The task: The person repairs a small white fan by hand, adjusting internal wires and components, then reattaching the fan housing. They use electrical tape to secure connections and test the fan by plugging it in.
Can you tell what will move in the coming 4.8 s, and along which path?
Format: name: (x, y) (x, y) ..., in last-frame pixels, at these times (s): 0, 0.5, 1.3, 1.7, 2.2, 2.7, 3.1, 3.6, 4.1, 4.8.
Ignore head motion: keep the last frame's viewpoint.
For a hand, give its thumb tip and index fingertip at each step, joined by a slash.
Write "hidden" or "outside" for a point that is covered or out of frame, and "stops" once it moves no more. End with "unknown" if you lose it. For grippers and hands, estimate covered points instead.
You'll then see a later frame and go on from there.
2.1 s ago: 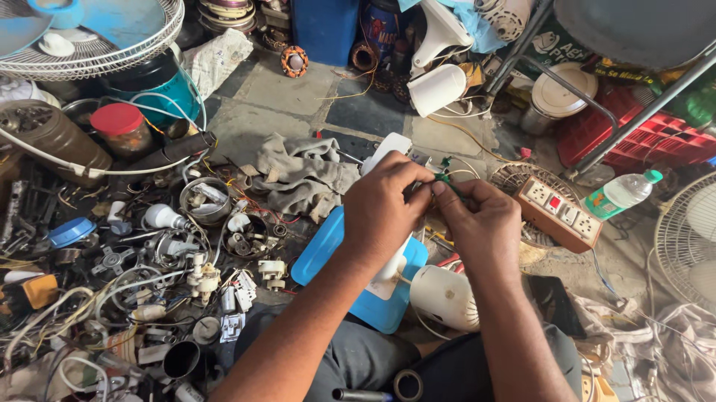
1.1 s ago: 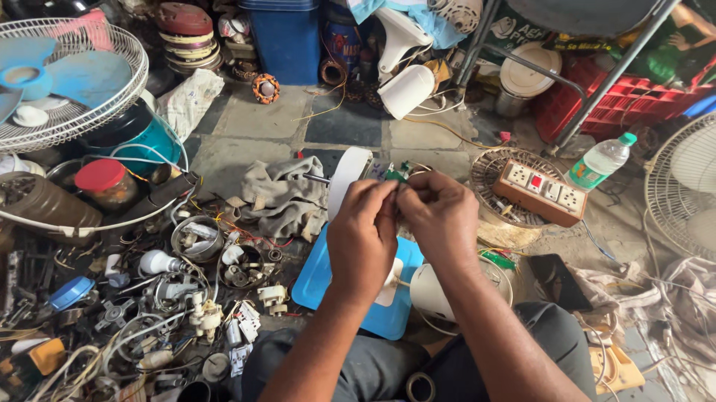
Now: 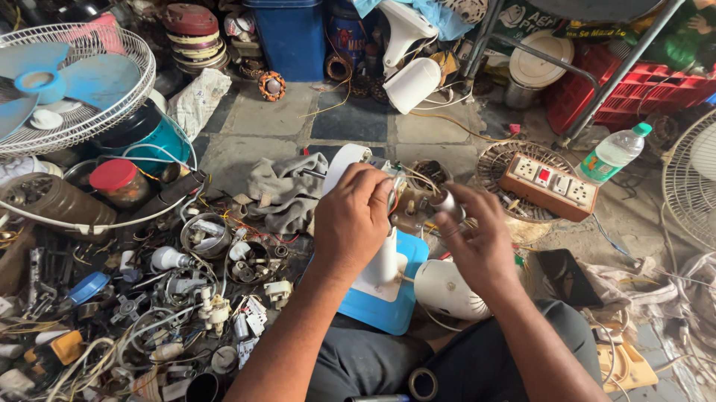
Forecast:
small white fan with blue base: (379, 248) (378, 243) (376, 249) (378, 252) (371, 246) (380, 248) (384, 249) (386, 248) (381, 252) (372, 261)
white fan motor cover: (450, 290) (450, 290) (450, 290) (450, 290) (450, 290) (450, 290) (450, 290) (459, 277) (457, 212) (441, 225)
left hand: (391, 181)/(384, 178) (387, 183)/(380, 155) (378, 199)/(379, 170) (390, 202)/(391, 176) (391, 207)/(399, 186) (389, 210)/(389, 183) (392, 210)/(393, 186) (391, 209)/(392, 186) (384, 212)/(387, 195) (385, 183)/(374, 193)
right hand: (443, 212)/(452, 183) (417, 202)/(415, 172) (403, 183)/(398, 169) (415, 177)/(407, 164) (413, 178)/(404, 166) (419, 177)/(403, 165) (464, 199)/(466, 169) (472, 300)/(479, 248) (484, 247)/(498, 177) (471, 258)/(487, 185)

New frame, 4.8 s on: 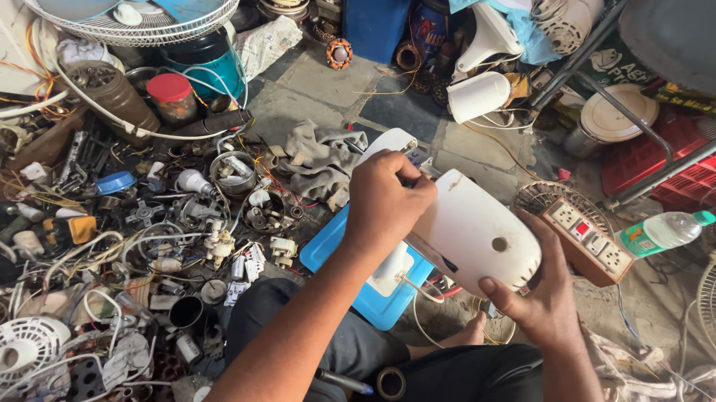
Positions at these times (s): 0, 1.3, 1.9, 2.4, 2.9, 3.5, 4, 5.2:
white fan motor cover: (475, 237) (440, 202) (447, 203) (448, 206) (450, 203) (446, 198) (446, 197) (455, 191)
left hand: (427, 180)/(412, 186) (381, 156)/(387, 164) (399, 178)/(386, 170) (393, 177)/(390, 158) (397, 188)/(394, 159) (389, 229)/(387, 150) (394, 221)/(391, 148) (393, 217)/(392, 148)
right hand: (486, 282)/(525, 217) (452, 248)/(498, 185) (459, 251)/(501, 185) (462, 253)/(503, 186) (464, 252)/(502, 186) (463, 244)/(500, 177) (475, 241)/(510, 180) (487, 220)/(499, 180)

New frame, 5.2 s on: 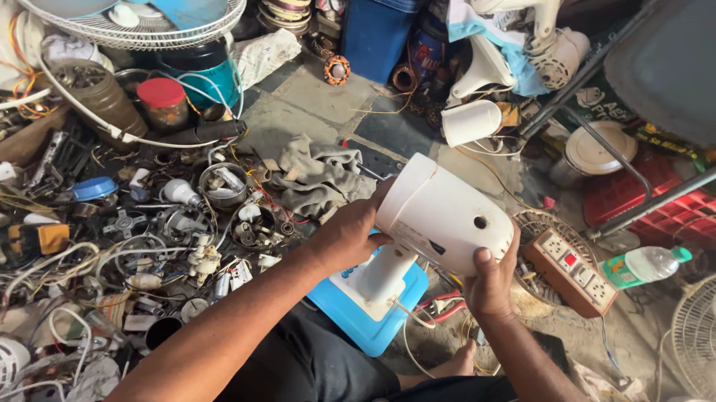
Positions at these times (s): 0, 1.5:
small white fan with blue base: (388, 266) (375, 278)
white fan motor cover: (456, 223) (320, 316)
left hand: (388, 242)/(392, 174) (298, 245)/(311, 240)
right hand: (486, 253)/(495, 212) (361, 358)/(373, 293)

